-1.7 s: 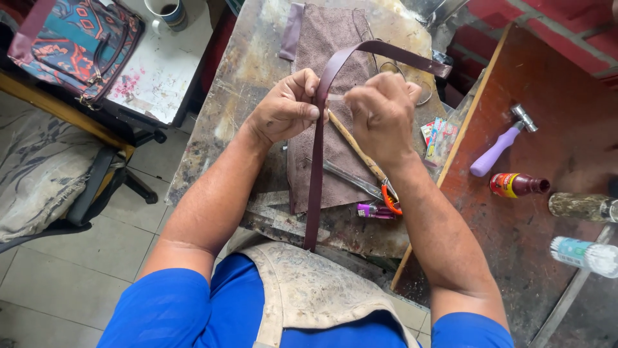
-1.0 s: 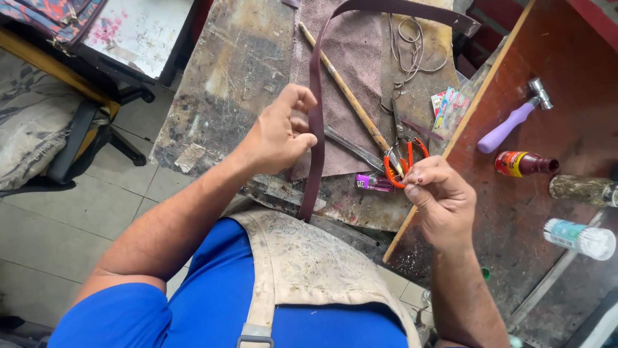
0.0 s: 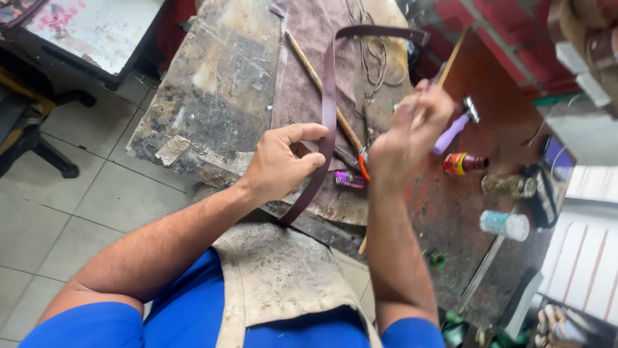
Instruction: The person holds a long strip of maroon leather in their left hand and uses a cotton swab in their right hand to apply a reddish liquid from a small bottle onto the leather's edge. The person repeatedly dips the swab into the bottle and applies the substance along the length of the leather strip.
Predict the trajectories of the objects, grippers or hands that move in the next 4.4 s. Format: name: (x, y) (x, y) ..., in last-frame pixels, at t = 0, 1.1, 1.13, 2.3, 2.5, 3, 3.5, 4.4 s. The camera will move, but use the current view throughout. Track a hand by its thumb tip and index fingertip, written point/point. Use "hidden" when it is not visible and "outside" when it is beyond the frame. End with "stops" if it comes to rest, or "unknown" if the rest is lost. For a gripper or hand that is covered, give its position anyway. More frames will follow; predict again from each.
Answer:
long maroon leather strip: (329, 87) (326, 89) (326, 86) (334, 61) (332, 55) (324, 46) (329, 41) (328, 39)
red-tipped cotton swab: (423, 93) (431, 91) (429, 93) (394, 172) (380, 168) (348, 85) (338, 79) (336, 77)
left hand: (318, 158)/(326, 134) (320, 154)/(329, 123) (323, 150)/(332, 119) (335, 51)/(337, 29) (331, 49)/(333, 24) (327, 47)/(327, 27) (328, 50)/(328, 24) (329, 46)/(329, 21)
right hand: (412, 100)/(415, 105) (432, 100)/(432, 108) (431, 105)/(431, 113) (396, 177)/(399, 182) (386, 174)/(388, 177) (360, 93)/(358, 89) (352, 85)/(347, 84) (361, 87)/(346, 84)

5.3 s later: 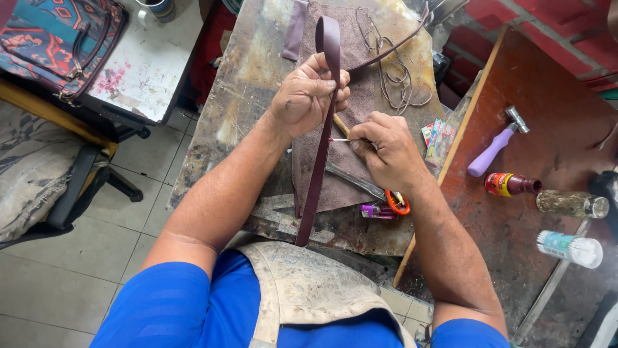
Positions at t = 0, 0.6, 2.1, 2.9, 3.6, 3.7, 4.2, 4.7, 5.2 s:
red-tipped cotton swab: (344, 140) (344, 137) (345, 141) (337, 160) (335, 158) (332, 164) (335, 157) (334, 169) (334, 172)
right hand: (353, 141)/(351, 144) (354, 134)/(354, 142) (358, 139)/(355, 144) (345, 155)/(345, 159) (343, 153)/(344, 158) (344, 159)/(341, 165) (342, 153)/(343, 158) (344, 168)/(340, 169) (347, 171)/(341, 176)

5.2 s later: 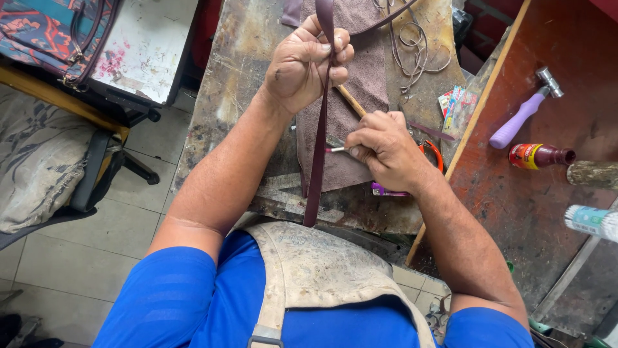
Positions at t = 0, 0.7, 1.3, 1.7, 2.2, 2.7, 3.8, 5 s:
long maroon leather strip: (330, 53) (330, 52) (331, 48) (333, 49) (346, 54) (342, 59) (329, 57) (381, 149)
red-tipped cotton swab: (340, 149) (335, 154) (336, 127) (337, 116) (371, 202) (372, 212) (397, 218) (375, 270)
left hand: (331, 55)/(333, 24) (331, 55)/(332, 25) (329, 54)/(332, 25) (332, 57)/(336, 21) (340, 62)/(329, 37) (323, 107)/(334, 90) (311, 125)/(324, 102) (380, 119)/(380, 95)
right hand: (354, 147)/(348, 153) (350, 147)/(344, 156) (346, 121)/(346, 124) (351, 113)/(347, 116) (377, 199)/(372, 199) (379, 209)/(373, 207) (402, 217)/(397, 215) (378, 273)/(374, 270)

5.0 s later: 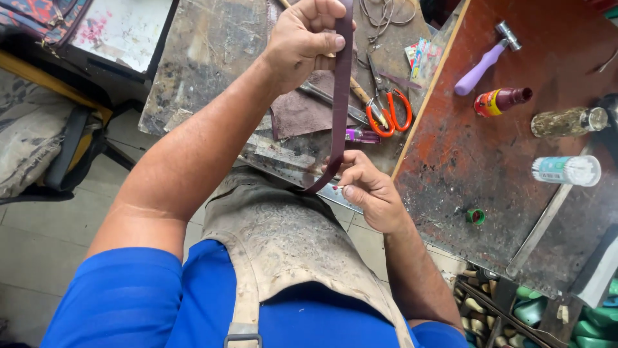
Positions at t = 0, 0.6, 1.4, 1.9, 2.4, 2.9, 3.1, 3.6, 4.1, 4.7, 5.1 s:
long maroon leather strip: (343, 63) (353, 17) outside outside outside outside outside outside outside outside outside
red-tipped cotton swab: (341, 188) (330, 178) outside outside outside (332, 14) (362, 52) (572, 84) (542, 86) (541, 82) (574, 73)
left hand: (344, 42)/(342, 16) (348, 9)/outside outside outside outside outside outside (330, 3)/outside (332, 5)/outside (331, 5)/outside (330, 4)/outside
right hand: (344, 189)/(340, 190) (338, 177)/(334, 183) outside outside outside (347, 9)/(340, 18) (380, 46)/(370, 49) (585, 96)/(584, 89) (544, 90)/(536, 84) (537, 85)/(536, 83) (596, 79)/(582, 71)

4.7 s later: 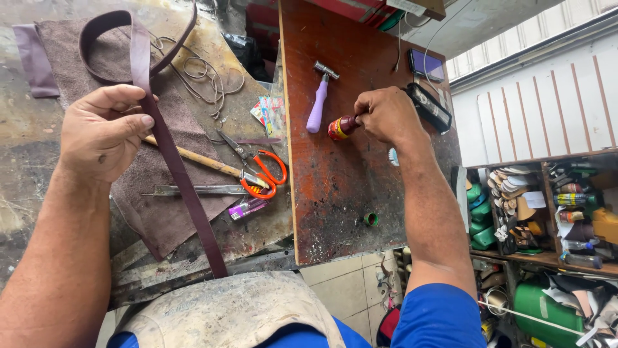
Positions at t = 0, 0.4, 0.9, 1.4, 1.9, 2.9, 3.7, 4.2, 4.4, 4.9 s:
long maroon leather strip: (148, 101) (145, 105) (148, 113) (135, 114) (119, 120) (112, 118) stops
red-tipped cotton swab: (360, 117) (376, 110) (366, 120) (284, 139) (177, 147) (154, 137) (178, 179) (179, 172) (177, 174) (172, 168)
left hand: (149, 123)/(141, 93) (148, 123)/(139, 100) (147, 120)/(130, 103) (142, 125)/(114, 108) (129, 133)/(97, 115) stops
right hand: (359, 120)/(357, 118) (390, 112)/(380, 106) (379, 126)/(369, 115) (295, 139)/(288, 143) (189, 142)/(185, 145) (168, 124)/(162, 131) (190, 163)/(187, 168) (204, 152)/(190, 161) (200, 155)/(186, 163) (194, 152)/(183, 156)

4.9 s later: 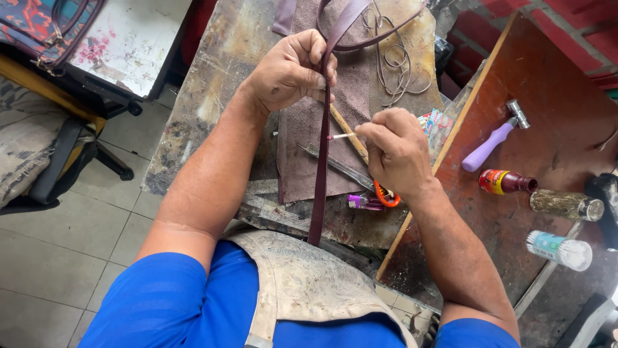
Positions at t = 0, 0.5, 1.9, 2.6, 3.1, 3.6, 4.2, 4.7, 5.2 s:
long maroon leather strip: (325, 70) (326, 69) (325, 74) (325, 76) (326, 78) (325, 79) (325, 82) stops
red-tipped cotton swab: (343, 135) (341, 140) (336, 164) (338, 166) (341, 166) (337, 170) (335, 198) (337, 191) (341, 178)
left hand: (326, 86)/(314, 60) (326, 85)/(314, 59) (327, 85)/(312, 60) (327, 87)/(312, 60) (326, 88)/(313, 60) (325, 89)/(313, 60) (325, 82)/(314, 64) (324, 85)/(325, 70) (324, 85)/(316, 68)
right hand: (370, 131)/(358, 130) (371, 132)/(356, 135) (357, 155)/(348, 159) (361, 158)/(351, 162) (363, 160)/(354, 163) (359, 164)/(350, 168) (359, 188)/(346, 191) (368, 188)/(348, 188) (363, 171)/(354, 172)

